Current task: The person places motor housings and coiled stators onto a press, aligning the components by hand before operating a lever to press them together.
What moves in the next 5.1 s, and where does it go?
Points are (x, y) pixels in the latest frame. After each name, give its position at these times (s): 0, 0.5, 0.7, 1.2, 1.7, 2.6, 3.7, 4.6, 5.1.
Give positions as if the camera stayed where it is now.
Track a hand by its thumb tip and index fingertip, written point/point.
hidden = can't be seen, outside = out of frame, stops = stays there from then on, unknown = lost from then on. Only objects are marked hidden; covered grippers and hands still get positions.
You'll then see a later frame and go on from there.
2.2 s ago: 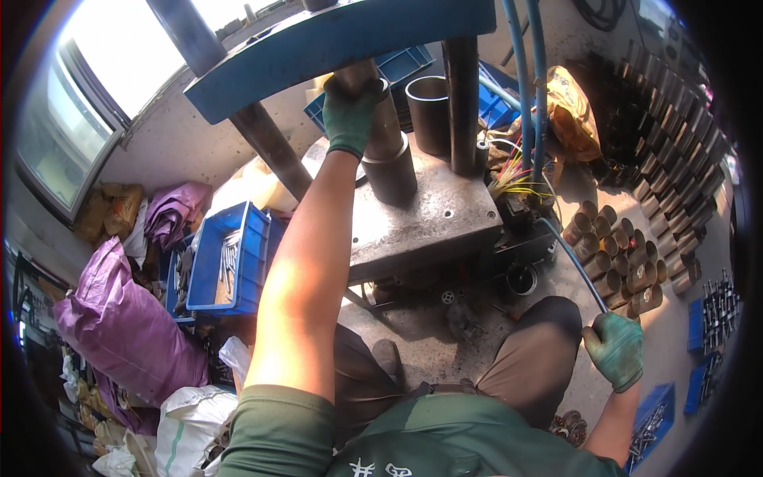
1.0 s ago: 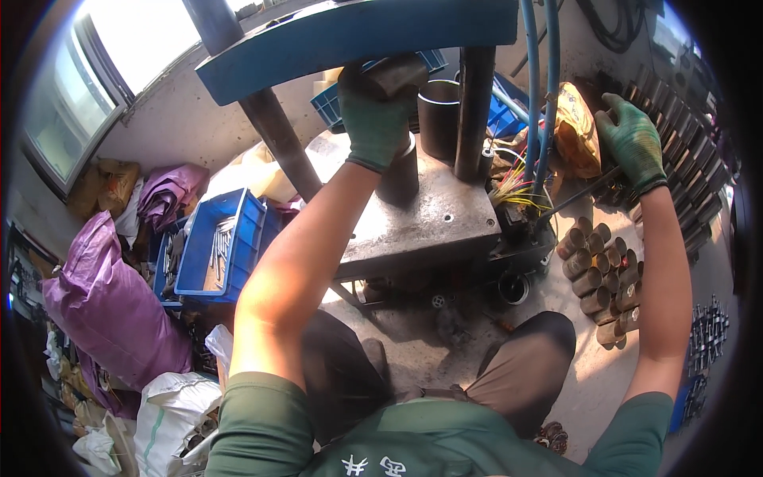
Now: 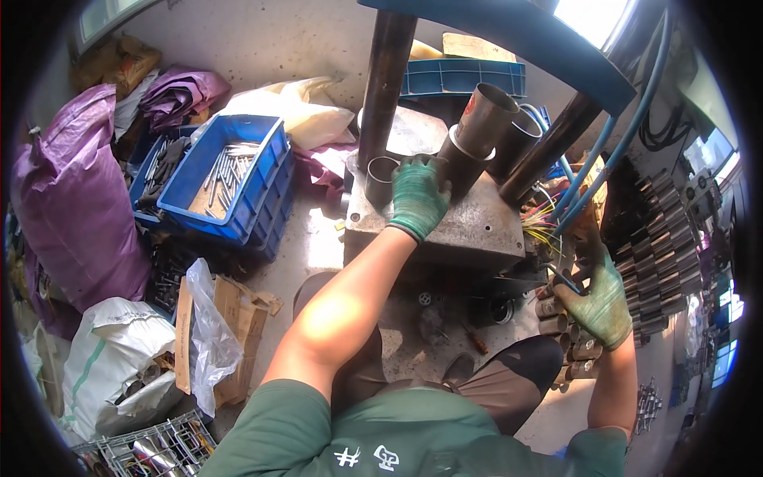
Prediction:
steel motor housing with red label: (486, 119) (493, 122) (493, 119) (505, 168) (523, 239) (499, 225) (511, 238) (518, 298) (549, 361)
left hand: (444, 184)/(443, 161) (459, 181)/(450, 171) (452, 174)/(445, 167) (494, 193)/(482, 171) (523, 270)/(508, 215) (468, 197)/(489, 210) (508, 281)/(507, 212) (481, 285)/(494, 252) (451, 273)/(465, 251)
right hand: (566, 286)/(591, 223) (493, 111)/(521, 84) (498, 102)/(516, 79) (526, 194)/(521, 174) (551, 244)/(516, 223) (541, 256)/(523, 232) (528, 261)/(523, 242) (526, 300)/(519, 282) (553, 364)/(552, 365)

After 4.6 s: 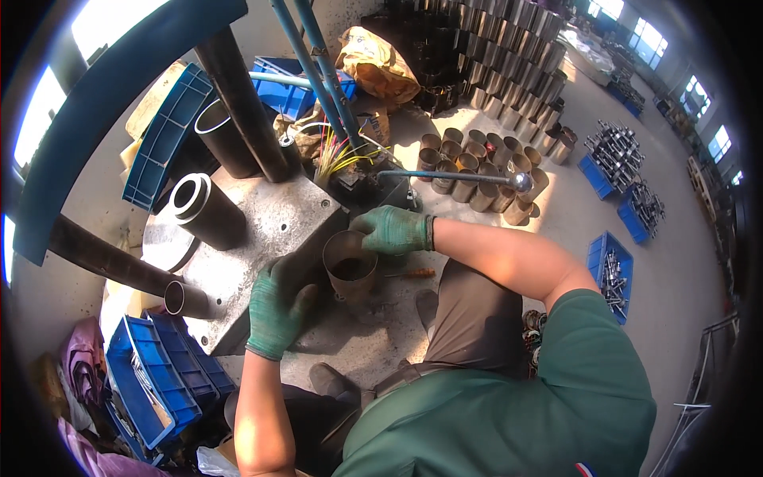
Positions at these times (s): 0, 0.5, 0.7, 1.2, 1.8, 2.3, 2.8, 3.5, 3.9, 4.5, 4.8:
steel motor housing with red label: (351, 265) (486, 222) (492, 193) (470, 153) (483, 150) (490, 143) hidden hidden hidden hidden hidden
wide dark steel support cylinder: (212, 216) (212, 216) (212, 216) (212, 216) (212, 216) (212, 216) (212, 216) (214, 222) (278, 198) (276, 199) (269, 210)
coiled stator ring with wires: hidden hidden hidden hidden hidden hidden hidden hidden (233, 230) (210, 293) (209, 302)
left hand: (311, 292)/(291, 255) (299, 294)/(286, 269) (299, 295)/(289, 272) (296, 305)/(284, 277) (299, 307)/(290, 275) (299, 296)/(285, 269) (252, 265)/(247, 257) (211, 253)/(205, 246) (224, 232)/(212, 218) (226, 294)/(216, 270) (256, 257)/(236, 237)
right hand: (368, 248)/(351, 236) (493, 216)/(493, 219) (494, 199)/(494, 199) (469, 171)/(472, 170) (484, 156)/(486, 159) (460, 191)/(458, 187) (365, 224)/(355, 212) (204, 219)/(191, 189) (285, 171)/(291, 145) (287, 172)/(288, 152) (296, 178)/(295, 164)

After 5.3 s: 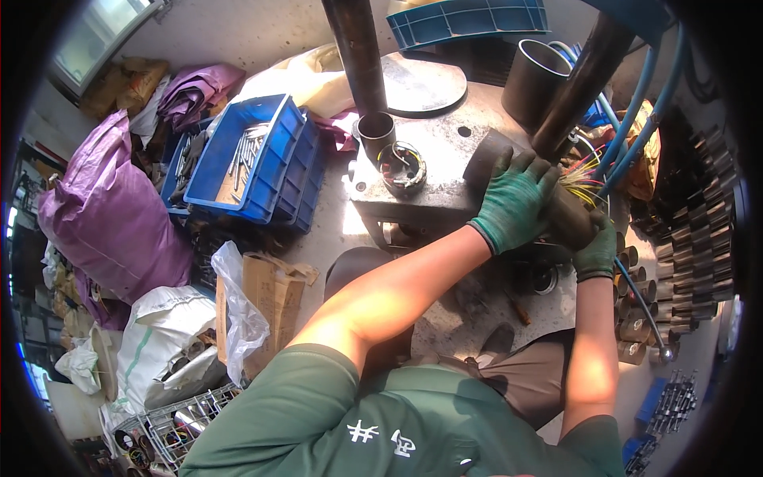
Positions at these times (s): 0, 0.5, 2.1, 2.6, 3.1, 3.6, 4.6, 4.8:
narrow thick-walled steel tube: (565, 216) (568, 217) (548, 166) stops
wide dark steel support cylinder: (497, 168) (488, 150) (473, 107) stops
coiled stator ring with wires: (402, 168) (402, 168) (402, 168) (404, 167) (492, 200) (502, 206) (529, 217) (525, 223)
left hand: (547, 211)/(555, 170) (525, 182)/(531, 163) (465, 143)/(464, 118) (411, 193)/(408, 177) (470, 193)/(489, 186) (483, 191)/(502, 192) (492, 238)/(514, 182) (498, 239)/(523, 187)
right hand: (592, 211)/(585, 202) (600, 213)/(593, 208) (576, 201)/(575, 191) (547, 244)/(545, 226) (518, 241)/(528, 198) (529, 236)/(526, 204) (548, 216)/(532, 195) (541, 222)/(536, 192)

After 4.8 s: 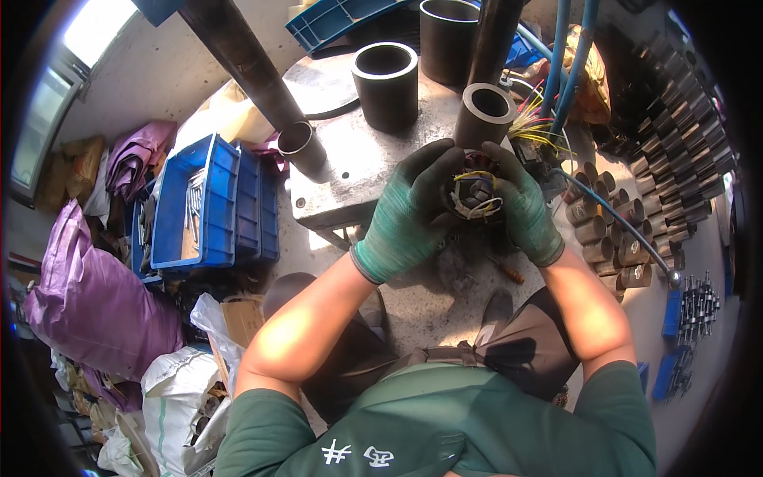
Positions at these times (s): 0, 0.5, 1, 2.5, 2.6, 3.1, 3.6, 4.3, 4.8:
coiled stator ring with wires: (476, 187) (483, 191) (493, 208) (521, 438) (526, 445) (541, 428) (538, 425) hidden hidden
left hand: (452, 213)/(458, 150) (467, 220)/(487, 178) (476, 232)/(499, 190) (346, 153)/(348, 133) (344, 159)/(349, 139) (343, 189)/(347, 175) (365, 196)/(369, 179) (254, 280)/(235, 273) outside
right hand: (494, 180)/(482, 150) (496, 169)/(486, 151) (492, 200)/(487, 178) (531, 456)/(528, 459) (529, 449)/(523, 452) (543, 436)/(539, 439) (542, 418)/(538, 419) (436, 301)/(423, 283) (399, 285)/(386, 269)

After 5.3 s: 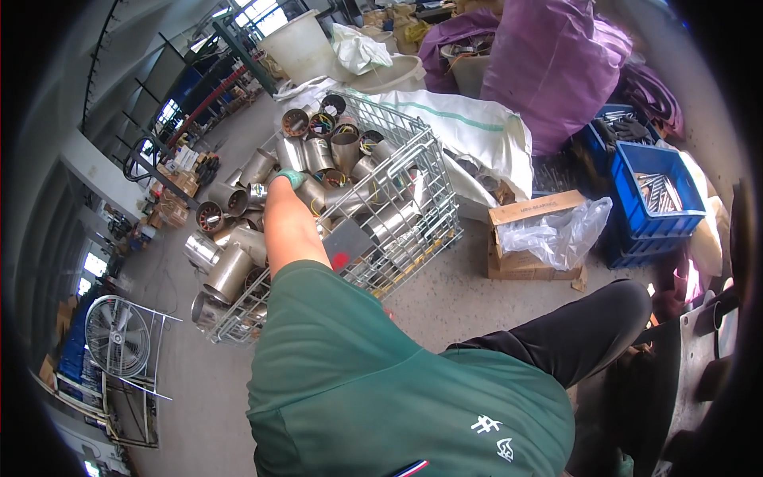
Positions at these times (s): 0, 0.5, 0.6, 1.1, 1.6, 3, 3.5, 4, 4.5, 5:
steel motor housing with green print and stator: (291, 153) (322, 154) (308, 126) (689, 154) (642, 455) hidden hidden hidden hidden hidden
left hand: (305, 181)/(296, 181) (308, 130)/(303, 130) (316, 96)/(312, 97) (659, 86)/(662, 85) (664, 434)/(660, 449) unknown
right hand: (624, 427)/(633, 414) (623, 449)/(636, 435) (623, 449)/(637, 435) (633, 430)/(681, 399) unknown

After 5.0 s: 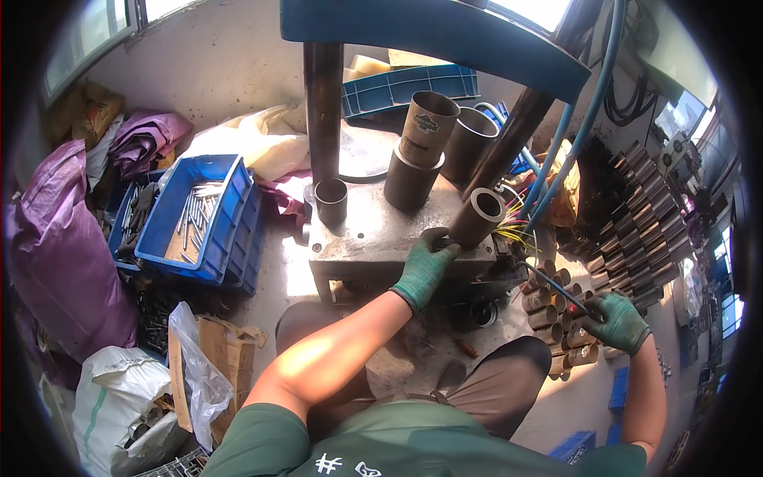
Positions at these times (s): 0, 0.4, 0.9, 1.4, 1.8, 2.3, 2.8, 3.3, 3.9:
blue press lever with ball knob: (563, 290) (576, 277) (572, 246) (570, 246) (573, 248) (574, 256) (565, 289) (559, 285) (550, 310)
small thin-walled steel sleeve: (331, 202) (331, 202) (331, 202) (331, 202) (331, 202) (331, 202) (332, 195) (332, 189) (442, 53)
narrow thick-walled steel tube: (477, 218) (482, 214) (466, 245) (506, 111) (493, 76) (482, 88) (484, 96) stops
left hand: (458, 247)/(449, 231) (489, 231)/(463, 193) (467, 252)/(442, 221) (450, 120)/(417, 73) (454, 69)/(437, 52) (453, 91)/(415, 67) (366, 165)/(321, 139) (352, 185)/(328, 176) (453, 54)/(421, 38)
right hand: (586, 321)/(587, 306) (616, 262)/(624, 254) (618, 197)/(620, 187) (614, 200)/(613, 194) (612, 200)/(612, 198) (614, 214)/(617, 205) (596, 317)/(594, 290) (588, 325)/(581, 309) (558, 367)/(558, 362)

